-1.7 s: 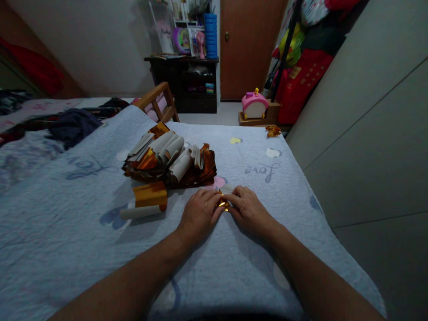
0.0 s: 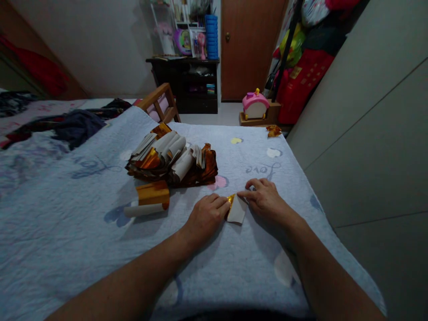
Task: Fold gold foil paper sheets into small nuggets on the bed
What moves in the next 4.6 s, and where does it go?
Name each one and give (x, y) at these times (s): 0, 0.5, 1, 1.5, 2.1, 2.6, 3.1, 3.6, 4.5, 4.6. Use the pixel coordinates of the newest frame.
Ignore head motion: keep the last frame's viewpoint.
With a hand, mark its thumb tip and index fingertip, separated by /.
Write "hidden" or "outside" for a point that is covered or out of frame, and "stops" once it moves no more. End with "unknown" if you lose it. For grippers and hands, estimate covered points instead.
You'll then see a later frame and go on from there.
right hand: (246, 197)/(236, 197) (243, 200)/(238, 199) (241, 211)/(240, 209) (231, 218)/(228, 220) (232, 212)/(230, 218) (232, 210)/(232, 216) (230, 210)/(232, 214) (231, 209)/(232, 213) (231, 213)/(235, 208) (233, 213)/(238, 205)

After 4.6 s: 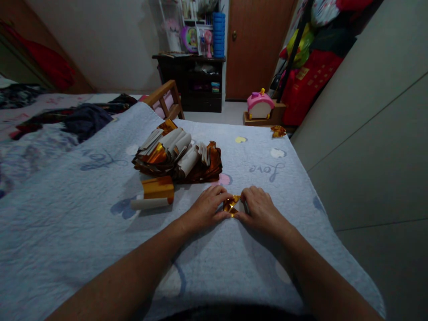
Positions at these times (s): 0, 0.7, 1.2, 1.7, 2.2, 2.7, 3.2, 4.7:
left hand: (230, 213)/(235, 203) (228, 214)/(237, 202) (230, 214)/(238, 203) (232, 215)/(238, 203) (234, 215)/(241, 205) (235, 216)/(241, 208) stops
right hand: (236, 211)/(241, 203) (247, 205)/(249, 205) (252, 205)/(244, 204) (244, 205)/(240, 205) (243, 206)/(240, 206) (250, 198)/(245, 199) (241, 207)/(241, 200) (242, 205)/(240, 196)

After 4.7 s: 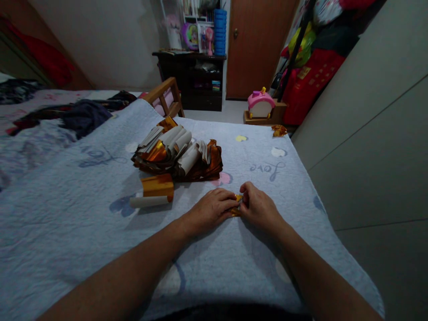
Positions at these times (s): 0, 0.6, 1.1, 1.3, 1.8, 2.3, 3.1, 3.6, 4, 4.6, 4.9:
small folded gold foil paper: (237, 205) (238, 205) (239, 206) (238, 205) (239, 206) (239, 206) (234, 203) (234, 203) (233, 201) stops
left hand: (236, 214)/(241, 208) (236, 215)/(242, 206) (237, 215)/(243, 207) (237, 215)/(243, 208) (238, 215)/(243, 209) (236, 214)/(242, 209) (230, 210)/(231, 211) (233, 214)/(236, 209) (228, 208)/(233, 208) (227, 205)/(229, 207) (226, 204)/(224, 207)
right hand: (242, 203)/(240, 194) (245, 205)/(244, 200) (243, 205)/(242, 200) (243, 205)/(243, 200) (244, 196)/(245, 188) (248, 198)/(241, 196) (243, 207)/(236, 209) (244, 205)/(235, 205) (243, 203)/(236, 205) (239, 202)/(236, 205) (239, 201)/(239, 204)

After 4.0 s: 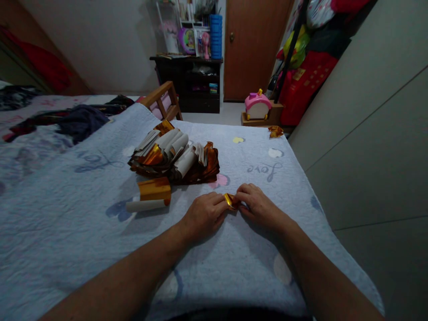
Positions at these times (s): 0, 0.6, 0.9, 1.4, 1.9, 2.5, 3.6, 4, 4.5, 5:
left hand: (225, 210)/(231, 210) (225, 207)/(226, 209) (224, 206)/(221, 209) (222, 203)/(221, 208) (221, 202)/(218, 207) (222, 205)/(230, 200) (220, 204)/(230, 199) (223, 206)/(231, 199) stops
right hand: (240, 205)/(233, 207) (237, 204)/(233, 207) (237, 203)/(236, 205) (237, 199)/(238, 203) (235, 197)/(238, 200) (234, 196)/(238, 200) (229, 200)/(237, 199) (226, 201)/(236, 198) (228, 200)/(237, 198) (238, 197)/(242, 195)

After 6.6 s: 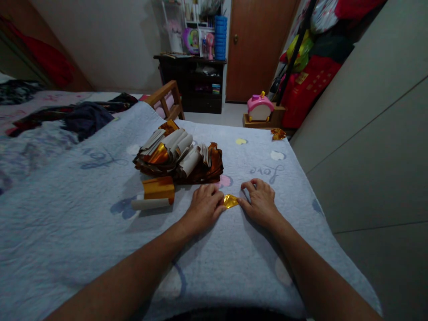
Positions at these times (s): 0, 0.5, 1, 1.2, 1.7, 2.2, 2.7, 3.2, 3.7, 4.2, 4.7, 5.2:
left hand: (224, 207)/(221, 205) (225, 207)/(233, 198) (225, 209)/(228, 205) (227, 211)/(228, 204) (227, 210)/(227, 203) (227, 201)/(229, 200) (223, 197)/(229, 199) (225, 195)/(232, 194) (222, 195)/(227, 191) (221, 195)/(226, 190) stops
right hand: (239, 197)/(240, 189) (241, 194)/(241, 188) (239, 195)/(236, 186) (239, 201)/(234, 195) (239, 202)/(231, 201) (236, 200)/(230, 201) (238, 199)/(233, 197) (240, 195)/(238, 197) (240, 196)/(236, 195) (238, 197)/(235, 196) (239, 196)/(237, 200) (238, 201)/(237, 201)

